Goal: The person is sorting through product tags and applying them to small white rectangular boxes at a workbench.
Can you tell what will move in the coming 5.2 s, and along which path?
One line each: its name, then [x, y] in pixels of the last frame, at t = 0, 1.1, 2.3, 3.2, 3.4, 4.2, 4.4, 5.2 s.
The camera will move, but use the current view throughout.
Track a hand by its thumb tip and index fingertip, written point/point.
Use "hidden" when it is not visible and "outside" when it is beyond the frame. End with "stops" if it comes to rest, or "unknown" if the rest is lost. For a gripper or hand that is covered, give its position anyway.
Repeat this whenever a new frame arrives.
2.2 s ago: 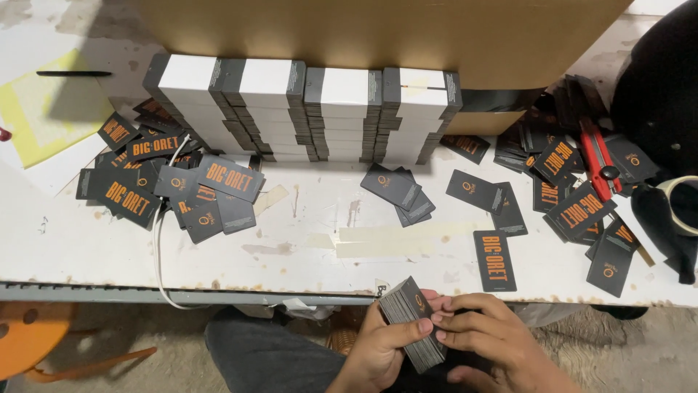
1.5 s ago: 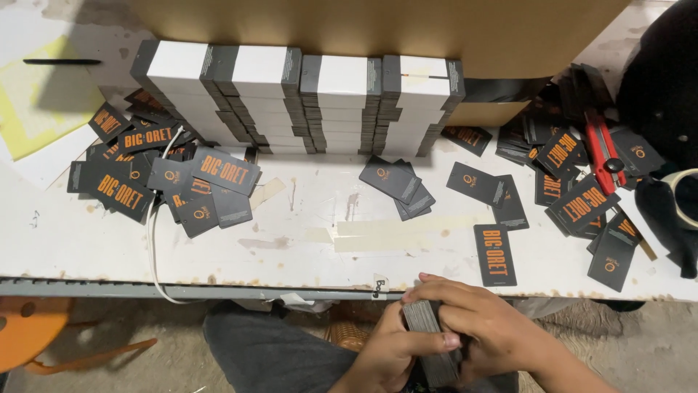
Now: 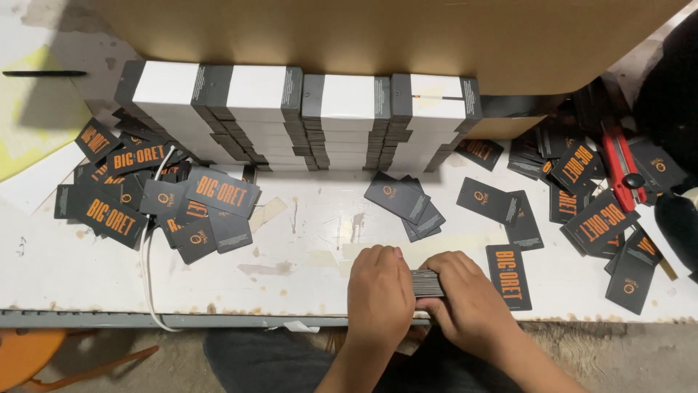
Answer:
stack of black product tags: [420, 284] [415, 288] [412, 290] [420, 291] [420, 298] [382, 286] [377, 264] [360, 235]
left hand: [395, 254]/[396, 276] [403, 290]/[403, 274] [402, 300]/[398, 277] [386, 307]/[399, 280] [405, 301]/[404, 281] [392, 282]/[393, 264] [381, 255]/[382, 237] [352, 251]/[345, 235]
right hand: [416, 300]/[424, 273] [432, 294]/[420, 268] [428, 293]/[427, 277] [431, 297]/[429, 273] [439, 300]/[431, 276] [422, 340]/[430, 264] [389, 269]/[383, 220] [391, 228]/[383, 208]

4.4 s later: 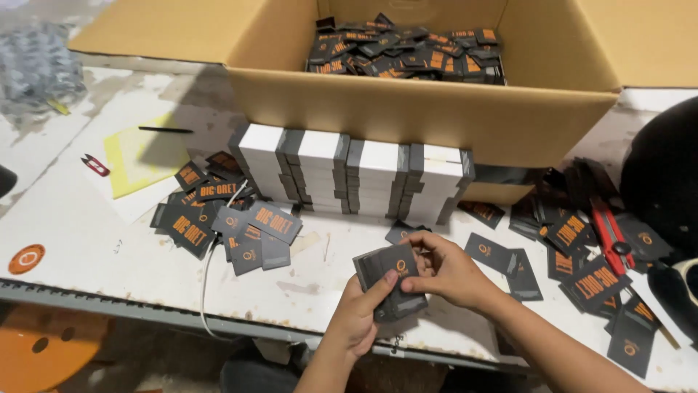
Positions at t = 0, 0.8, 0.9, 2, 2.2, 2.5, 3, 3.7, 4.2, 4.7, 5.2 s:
stack of black product tags: [390, 283] [379, 262] [381, 264] [383, 265] [379, 271] [381, 267] [379, 271] [382, 270] [381, 274] [380, 273] [386, 270]
left hand: [394, 272]/[397, 265] [371, 275]/[367, 263] [378, 275]/[372, 262] [370, 269]/[367, 261] [384, 274]/[366, 265] [364, 271]/[364, 263] [359, 280]/[359, 262] [358, 271]/[356, 264] [370, 272]/[357, 254] [375, 267]/[359, 260] [370, 265]/[367, 263]
right hand: [400, 285]/[398, 249] [404, 256]/[399, 242] [410, 251]/[403, 237] [417, 250]/[405, 236] [405, 268]/[393, 239] [408, 256]/[396, 245] [402, 259]/[390, 247] [410, 254]/[398, 247] [403, 261]/[392, 252] [403, 264]/[390, 254] [417, 254]/[402, 240]

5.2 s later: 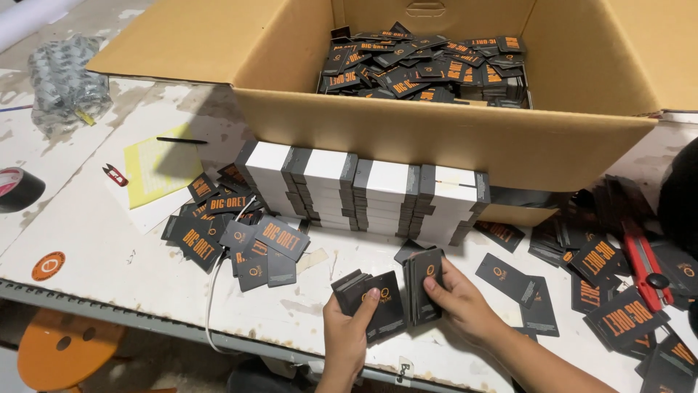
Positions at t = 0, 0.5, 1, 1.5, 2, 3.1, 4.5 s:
stack of black product tags: [393, 297] [391, 295] [390, 299] [388, 303] [390, 299] [400, 290] [449, 379]
small bunch of black tags: [410, 252] [410, 252] [410, 252] [410, 252] [410, 252] hidden [449, 272]
left hand: [375, 290]/[373, 287] [358, 285]/[367, 279] [355, 294]/[369, 276] [384, 291]/[378, 288] [382, 291]/[379, 281] [376, 291]/[377, 283] [447, 282]/[422, 249]
right hand: [426, 282]/[411, 264] [421, 281]/[410, 269] [417, 289]/[410, 271] [408, 300]/[399, 274] [415, 297]/[409, 260] [427, 277]/[417, 247] outside/[427, 365]

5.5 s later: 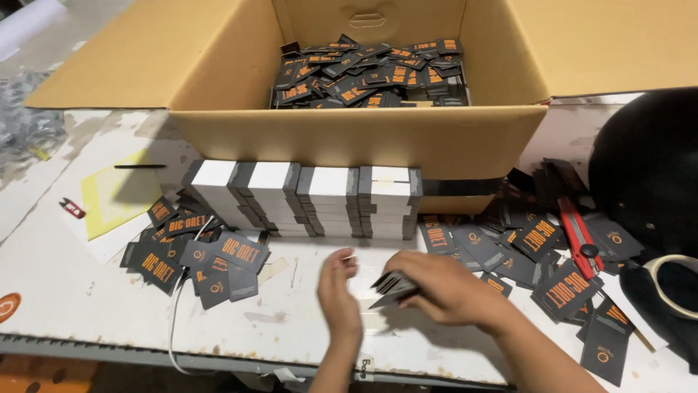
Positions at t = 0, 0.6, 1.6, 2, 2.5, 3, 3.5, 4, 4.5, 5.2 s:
stack of black product tags: [394, 288] [374, 300] [394, 302] [395, 304] [389, 304] [391, 306] [389, 304] [391, 305] [390, 308] [397, 313]
left hand: [341, 265]/[353, 253] [352, 278]/[358, 276] [368, 281]/[381, 267] [368, 281]/[383, 274] [382, 311]/[388, 290] [371, 315]/[386, 293] [376, 313]/[386, 293] [368, 313]/[384, 292] [381, 315]/[387, 299] [382, 328]/[385, 313]
right hand: [401, 301]/[387, 277] [377, 319]/[364, 265] [435, 264]/[404, 267] [386, 326]/[389, 284] [396, 306]/[393, 289] [395, 309]/[394, 290] [393, 324]/[399, 280] [396, 309]/[397, 291] [399, 310]/[399, 295] [432, 316]/[442, 278]

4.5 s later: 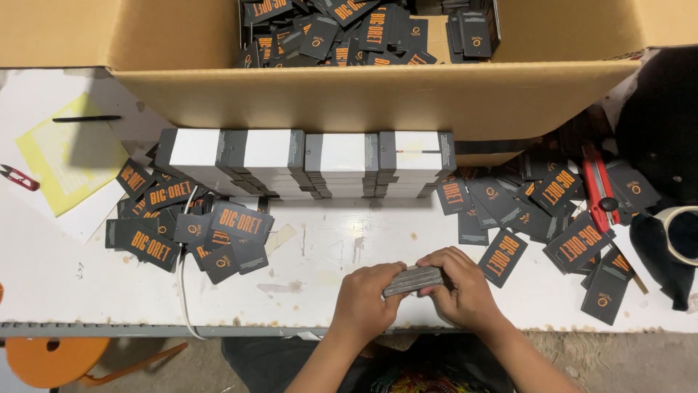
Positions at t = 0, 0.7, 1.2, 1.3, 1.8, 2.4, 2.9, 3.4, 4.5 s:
white paper strip: [635, 257] [635, 257] [635, 257] [637, 247] [634, 254] [463, 287] [414, 285] [414, 293] [408, 291]
left hand: [403, 288]/[408, 272] [401, 294]/[404, 281] [408, 293]/[406, 274] [408, 293]/[406, 276] [406, 292]/[407, 271] [410, 293]/[397, 257] [391, 298]/[403, 263] [393, 297]/[381, 251] [410, 306]/[399, 275]
right hand: [422, 283]/[421, 267] [460, 294]/[469, 252] [631, 262]/[651, 257] [650, 258]/[656, 260] [639, 279]/[648, 281] [480, 307]/[485, 307] [413, 322]/[413, 305] [416, 300]/[412, 276] [411, 292]/[408, 276]

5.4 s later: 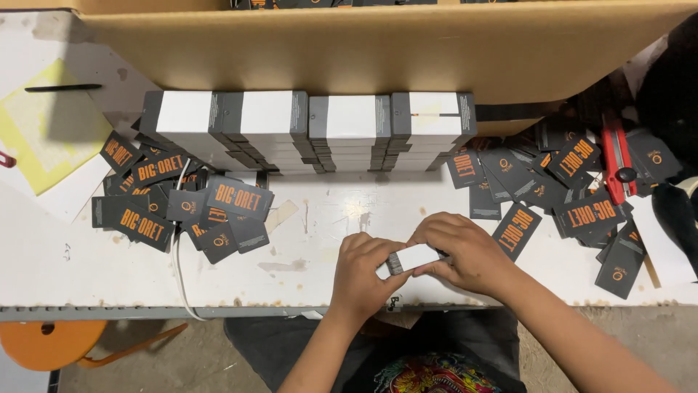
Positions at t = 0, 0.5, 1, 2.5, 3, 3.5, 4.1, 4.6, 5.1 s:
stack of black product tags: [416, 259] [417, 259] [412, 259] [414, 261] [413, 261] [422, 257] [427, 260] [404, 272] [441, 356]
white paper strip: [417, 258] [420, 258] [420, 261] [418, 261] [418, 260] [426, 256] [428, 260] [426, 292] [424, 334]
left hand: [414, 268]/[409, 248] [414, 278]/[402, 240] [413, 286]/[394, 228] [416, 270]/[405, 250] [413, 274]/[408, 251] [417, 251]/[408, 256] [402, 268]/[408, 268] [407, 290]/[398, 264] [422, 336]/[437, 334]
right hand: [410, 274]/[411, 246] [419, 276]/[412, 244] [422, 272]/[410, 250] [411, 281]/[412, 249] [415, 273]/[415, 249] [415, 273]/[418, 247] [455, 282]/[449, 226] [444, 286]/[450, 285] [444, 329]/[455, 298]

